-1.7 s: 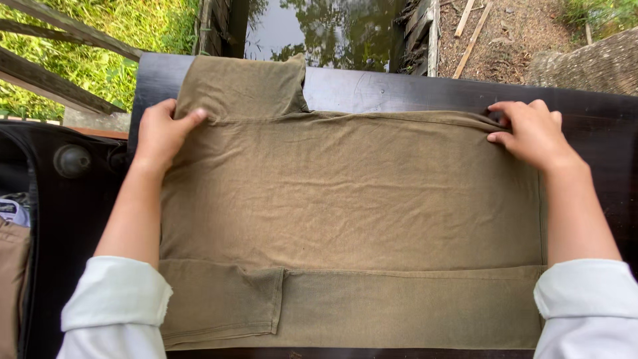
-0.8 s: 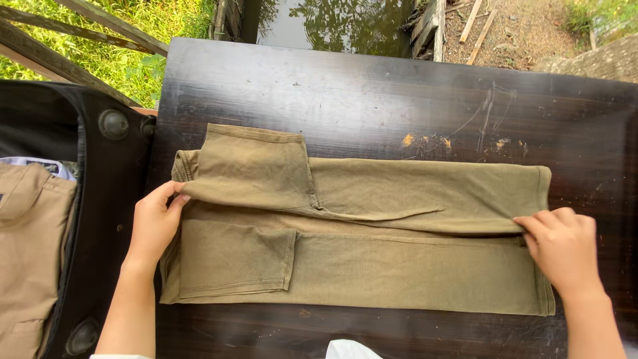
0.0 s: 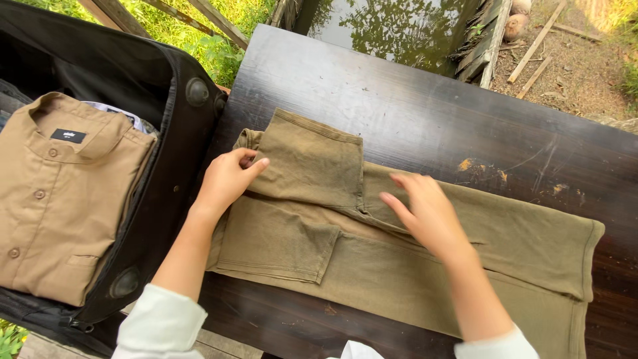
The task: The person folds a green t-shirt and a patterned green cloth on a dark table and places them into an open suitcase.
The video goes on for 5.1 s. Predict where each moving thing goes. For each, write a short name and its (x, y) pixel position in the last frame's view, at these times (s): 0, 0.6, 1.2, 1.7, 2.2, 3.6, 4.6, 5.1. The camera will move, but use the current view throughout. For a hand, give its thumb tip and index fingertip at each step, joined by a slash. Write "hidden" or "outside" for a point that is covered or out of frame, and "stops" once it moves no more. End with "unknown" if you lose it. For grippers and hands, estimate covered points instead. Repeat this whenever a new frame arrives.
left hand: (264, 163)/(252, 156) (251, 178)/(243, 167) (255, 193)/(257, 171) (258, 187)/(260, 172) (267, 209)/(263, 207) (286, 227)/(287, 201) (325, 238)/(337, 229) (330, 233)/(343, 223)
right hand: (386, 199)/(395, 176) (348, 189)/(358, 175) (346, 214)/(343, 195) (353, 219)/(351, 189) (355, 221)/(353, 201) (474, 264)/(496, 236) (527, 284)/(538, 265) (439, 266)/(444, 257)

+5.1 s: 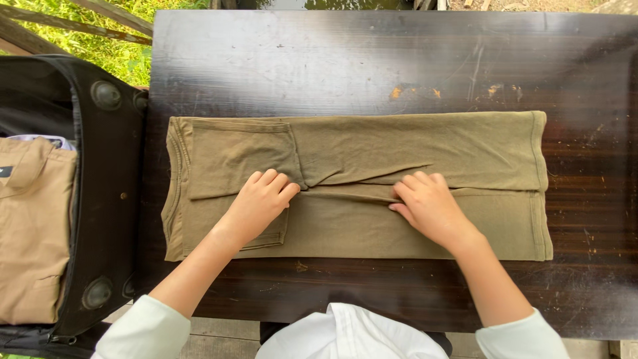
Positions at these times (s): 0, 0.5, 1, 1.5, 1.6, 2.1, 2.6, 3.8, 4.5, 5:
olive green t-shirt: (357, 187) (366, 186) (367, 192) (365, 193) (366, 192) (364, 193) (355, 194) (349, 163) (361, 179) (355, 167)
left hand: (282, 202)/(291, 189) (241, 205)/(240, 191) (215, 216)/(211, 206) (197, 189)/(190, 184) (199, 185)/(191, 182) (197, 187)/(187, 175) (214, 213)/(193, 184) (295, 130)/(302, 104) (279, 140)/(270, 114) (245, 111)/(229, 87)
right hand: (392, 207)/(396, 198) (519, 218)/(523, 205) (532, 226)/(536, 220) (531, 205)/(536, 202) (536, 205)/(537, 204) (531, 208)/(556, 182) (472, 214)/(492, 183) (453, 250)/(491, 228) (448, 246)/(456, 216) (448, 243)/(460, 212)

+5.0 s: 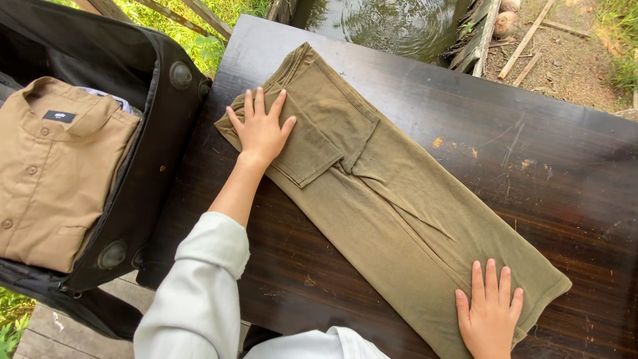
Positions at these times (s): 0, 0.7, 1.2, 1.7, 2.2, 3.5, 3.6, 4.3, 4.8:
olive green t-shirt: (387, 197) (394, 193) (381, 203) (386, 201) (348, 164) (340, 196) (342, 196) (336, 186) (348, 188)
left hand: (291, 121)/(282, 95) (387, 174)/(399, 150) (440, 353)/(445, 346) (453, 354)/(451, 347) (354, 257)/(341, 238) (295, 248)/(285, 226) (297, 242)/(291, 224) (394, 212)/(389, 196) (419, 213)/(407, 208)
right hand: (458, 292)/(476, 264) (481, 281)/(499, 255) (517, 251)/(532, 246) (549, 233)/(526, 229) (450, 177)/(461, 170) (424, 254)/(432, 237) (411, 230)/(420, 209) (418, 249)/(433, 239) (432, 260)/(440, 261)

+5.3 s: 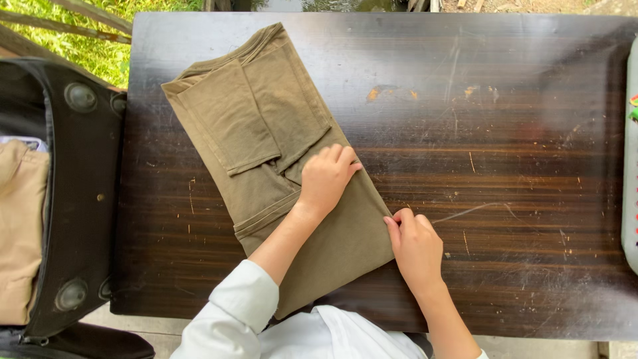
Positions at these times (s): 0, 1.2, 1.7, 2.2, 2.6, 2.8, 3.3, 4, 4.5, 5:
olive green t-shirt: (282, 170) (273, 173) (285, 173) (289, 179) (298, 186) (301, 195) (298, 205) (312, 171) (308, 161) (303, 158)
left hand: (361, 163)/(349, 157) (275, 312)/(269, 288) (278, 296)/(265, 265) (286, 317)/(285, 302) (274, 314)/(275, 303) (270, 331)/(271, 321) (227, 264)/(226, 265) (237, 127)/(232, 129) (224, 120)/(222, 116) (225, 131)/(211, 112)
right hand: (386, 219)/(395, 220) (342, 282)/(328, 259) (393, 260)/(379, 248) (393, 267)/(384, 258) (395, 286)/(385, 277) (393, 304)/(383, 293) (429, 256)/(419, 246) (367, 101)/(377, 105) (363, 94)/(365, 95) (353, 108)/(359, 84)

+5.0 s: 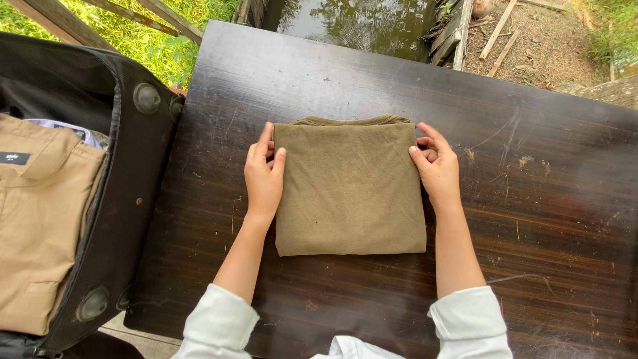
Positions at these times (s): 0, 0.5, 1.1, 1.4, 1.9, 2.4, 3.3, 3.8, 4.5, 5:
olive green t-shirt: (349, 186) (346, 189) (346, 187) (348, 187) (348, 189) (348, 193) (350, 234) (475, 215) (408, 221) (393, 236)
left hand: (282, 148)/(272, 127) (285, 257)/(275, 242) (284, 246)/(285, 251) (286, 251)/(293, 254) (281, 252)/(278, 256) (298, 224)/(290, 200) (326, 244)/(309, 205) (318, 246)/(303, 211) (385, 307)/(386, 302) (415, 191)/(417, 182)
right hand: (411, 149)/(419, 127) (415, 241)/(425, 229) (426, 230)/(433, 226) (427, 230)/(434, 227) (431, 232)/(438, 229) (411, 201)/(426, 178) (401, 229)/(396, 206) (429, 244)/(417, 180) (432, 244)/(448, 218) (462, 264)/(477, 248)

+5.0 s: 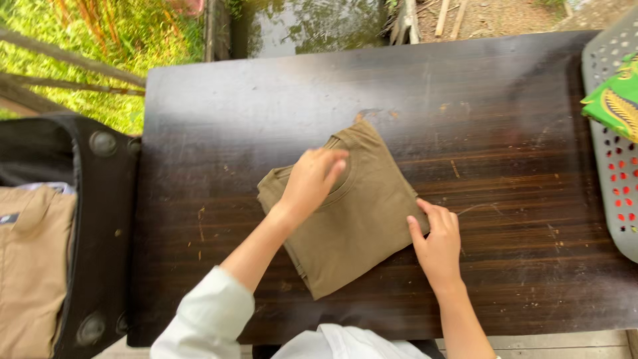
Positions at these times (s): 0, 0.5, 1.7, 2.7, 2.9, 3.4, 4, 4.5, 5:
olive green t-shirt: (339, 211) (348, 207) (341, 215) (340, 219) (339, 216) (340, 214) (335, 220) (337, 228) (305, 276)
left hand: (342, 166)/(343, 157) (367, 123)/(366, 121) (290, 244)/(278, 240) (277, 214)/(263, 192) (271, 207)/(256, 195) (288, 246)/(275, 245) (331, 248)/(308, 218) (298, 267)/(278, 260) (242, 301)/(239, 264)
right hand: (410, 219)/(419, 202) (418, 214)/(423, 212) (398, 200)/(405, 186) (366, 151)/(363, 136) (366, 151)/(364, 133) (383, 169)/(391, 159) (359, 207)/(361, 177) (388, 212)/(396, 184) (360, 249)/(345, 231)

